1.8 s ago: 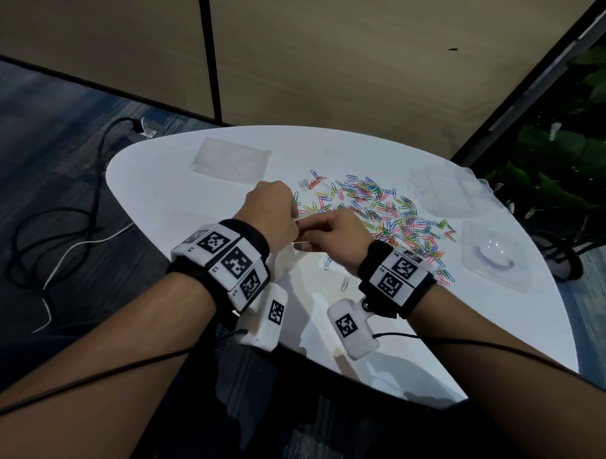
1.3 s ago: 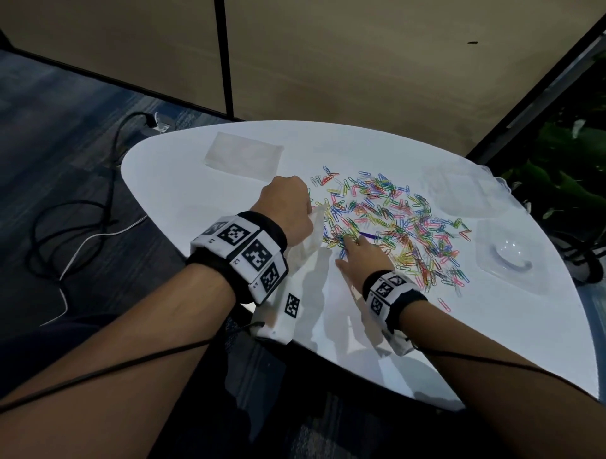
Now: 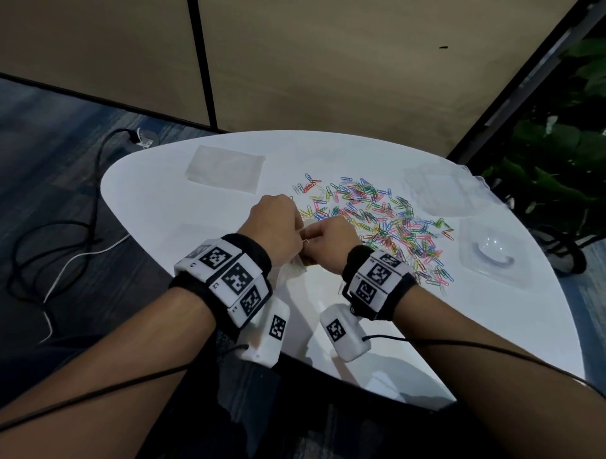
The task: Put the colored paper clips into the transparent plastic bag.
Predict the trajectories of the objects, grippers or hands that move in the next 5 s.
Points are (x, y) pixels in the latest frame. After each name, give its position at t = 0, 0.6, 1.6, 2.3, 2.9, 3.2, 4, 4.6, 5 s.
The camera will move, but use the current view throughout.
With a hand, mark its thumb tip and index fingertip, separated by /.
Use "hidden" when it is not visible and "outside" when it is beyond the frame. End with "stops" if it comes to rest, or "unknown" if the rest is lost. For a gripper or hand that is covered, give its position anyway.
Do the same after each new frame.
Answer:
small transparent plastic bag: (292, 267) (297, 245) (260, 239) (272, 237) (249, 232) (240, 230) (250, 230) (250, 252) (250, 252)
pinch of colored paper clips: hidden hidden (326, 247) (286, 218) hidden hidden hidden hidden hidden
left hand: (292, 232)/(302, 231) (279, 228)/(295, 226) (240, 223)/(255, 220) (255, 223)/(268, 221) (226, 218)/(240, 209) (219, 219)/(235, 209) (229, 221)/(245, 212) (245, 224)/(257, 215) (247, 223)/(261, 221)
right hand: (302, 250)/(294, 242) (331, 225)/(328, 219) (326, 251)/(323, 246) (293, 215)/(287, 211) (307, 201)/(287, 199) (274, 256)/(263, 241) (311, 221)/(310, 216) (269, 234)/(266, 227) (263, 240)/(250, 243)

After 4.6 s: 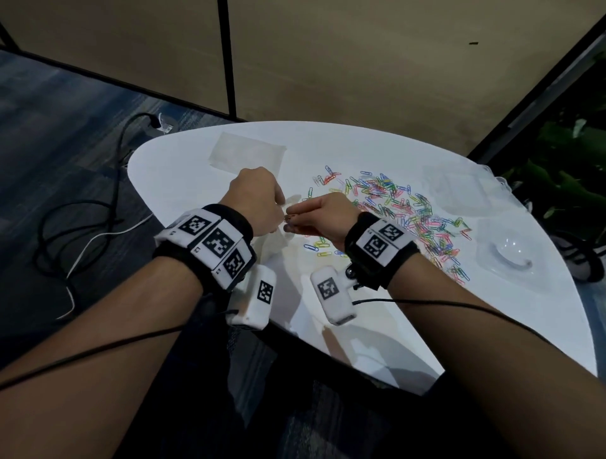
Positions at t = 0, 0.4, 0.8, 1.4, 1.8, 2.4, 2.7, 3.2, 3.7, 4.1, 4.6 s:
small transparent plastic bag: (275, 238) (274, 239) (272, 222) (279, 223) (283, 221) (285, 221) (280, 238) (286, 224) (283, 224) (285, 224) (290, 229)
pinch of colored paper clips: hidden hidden hidden hidden hidden hidden hidden hidden hidden (349, 243) (322, 207)
left hand: (271, 210)/(283, 203) (274, 210)/(286, 209) (254, 208)/(269, 203) (261, 210)/(276, 203) (265, 210)/(281, 204) (270, 211)/(282, 209) (276, 212)/(289, 214) (267, 209)/(281, 208) (265, 215)/(278, 211) (269, 212)/(282, 208) (276, 213)/(288, 214)
right hand: (294, 223)/(290, 216) (287, 228)/(275, 230) (318, 204)/(305, 204) (329, 254)/(315, 231) (339, 232)/(333, 235) (299, 210)/(296, 209) (292, 229)/(281, 230) (308, 250)/(304, 228) (348, 253)/(342, 231) (358, 243)/(352, 249) (323, 207)/(321, 204)

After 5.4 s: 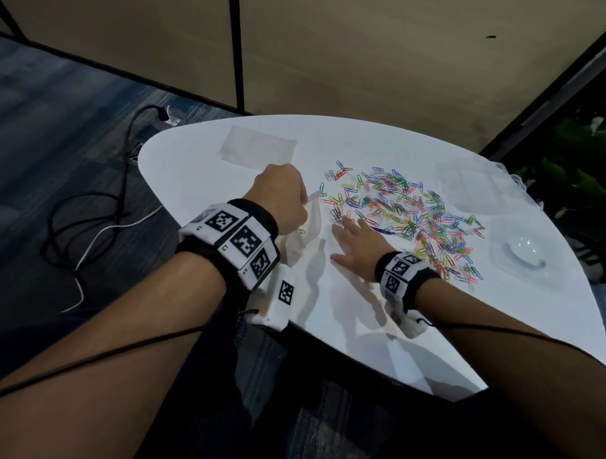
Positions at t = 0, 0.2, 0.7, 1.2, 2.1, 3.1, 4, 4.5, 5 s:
small transparent plastic bag: (309, 223) (305, 223) (310, 224) (308, 223) (302, 235) (341, 230) (425, 250) (415, 239) (388, 228)
left hand: (293, 205)/(306, 201) (290, 203)/(304, 199) (295, 207)/(310, 205) (294, 206)/(308, 205) (298, 204)/(306, 201) (332, 206)/(346, 210) (426, 221)/(427, 224) (417, 215)/(419, 220) (383, 204)/(387, 207)
right hand: (334, 254)/(336, 225) (350, 263)/(348, 239) (372, 274)/(367, 268) (387, 230)/(388, 226) (311, 212)/(305, 207) (410, 276)/(399, 250) (437, 234)/(441, 228) (445, 230)/(422, 227) (439, 307)/(466, 276)

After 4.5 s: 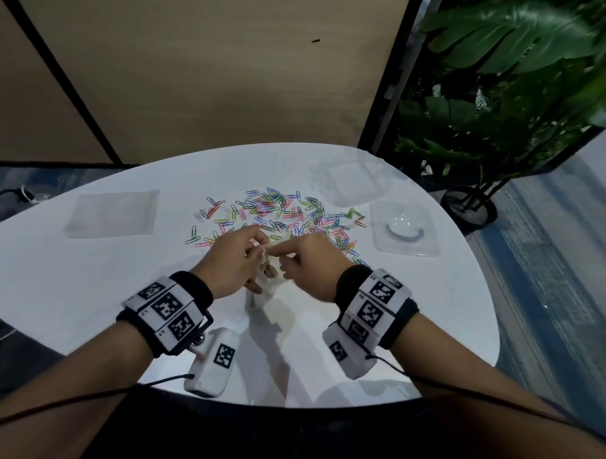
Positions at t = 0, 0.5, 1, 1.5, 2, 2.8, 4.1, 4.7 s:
small transparent plastic bag: (268, 268) (233, 268) (239, 270) (243, 264) (255, 269) (244, 274) (244, 264) (245, 267)
pinch of colored paper clips: hidden hidden hidden hidden hidden hidden (334, 252) (245, 259)
left hand: (261, 244)/(267, 247) (219, 248)/(227, 248) (228, 247)/(236, 251) (233, 243)/(239, 246) (247, 244)/(256, 246) (234, 248)/(248, 250) (224, 246)/(239, 246) (232, 245)/(243, 250)
right hand: (284, 254)/(267, 255) (331, 314)/(352, 273) (318, 277)/(306, 261) (290, 231)/(290, 226) (260, 258)/(249, 260) (249, 268)/(240, 273) (336, 251)/(333, 250) (253, 262)/(250, 254)

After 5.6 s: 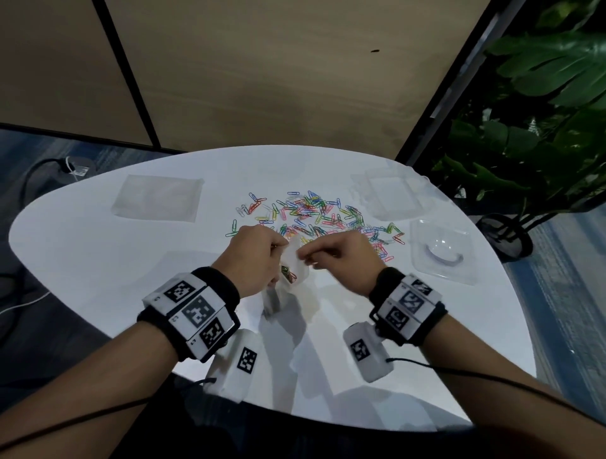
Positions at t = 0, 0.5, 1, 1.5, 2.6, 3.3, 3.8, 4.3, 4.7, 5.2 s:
small transparent plastic bag: (291, 268) (290, 267) (289, 267) (290, 267) (281, 263) (278, 265) (281, 275) (273, 262) stops
pinch of colored paper clips: hidden (358, 279) (347, 261) (310, 237) hidden hidden hidden hidden hidden hidden
pinch of colored paper clips: hidden hidden hidden hidden (354, 260) (342, 246) (285, 259) hidden hidden hidden
left hand: (274, 245)/(280, 260) (271, 245)/(274, 261) (274, 247)/(285, 254) (275, 246)/(279, 267) (262, 244)/(270, 255) (261, 242)/(271, 259) (270, 246)/(277, 261) (253, 241)/(263, 256) stops
right hand: (317, 257)/(301, 253) (358, 294)/(368, 258) (351, 262)/(352, 267) (315, 230)/(310, 234) (346, 284)/(360, 249) (342, 250)/(338, 247) (294, 265)/(286, 257) (331, 254)/(331, 239) (324, 259)/(326, 227) (329, 248)/(323, 250)

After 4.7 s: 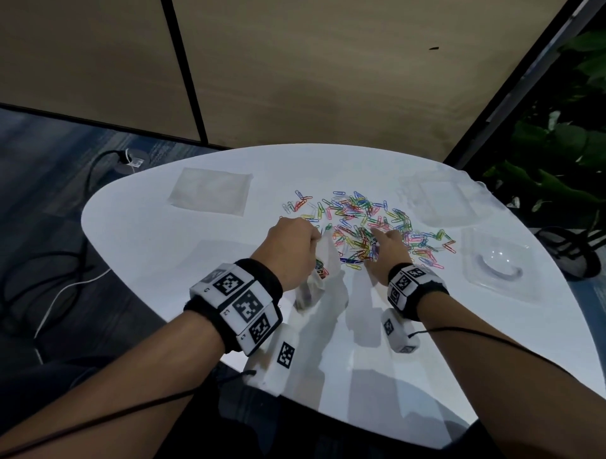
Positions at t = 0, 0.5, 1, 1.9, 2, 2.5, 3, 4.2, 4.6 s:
small transparent plastic bag: (324, 262) (323, 262) (324, 261) (297, 258) (291, 258) (289, 255) (289, 254) (252, 255) (260, 256)
pinch of colored paper clips: (371, 248) (368, 250) (340, 232) hidden hidden hidden hidden hidden hidden
left hand: (306, 239)/(314, 250) (307, 238)/(317, 250) (311, 237)/(322, 247) (280, 232)/(288, 252) (273, 233)/(284, 252) (274, 231)/(279, 250) (274, 233)/(280, 251) (231, 232)/(237, 254) (238, 233)/(247, 251)
right hand: (369, 261)/(373, 229) (375, 251)/(368, 252) (345, 240)/(342, 233) (370, 285)/(391, 247) (366, 285)/(390, 246) (346, 248)/(343, 237) (351, 221)/(348, 222) (335, 264)/(352, 234) (322, 246)/(317, 237)

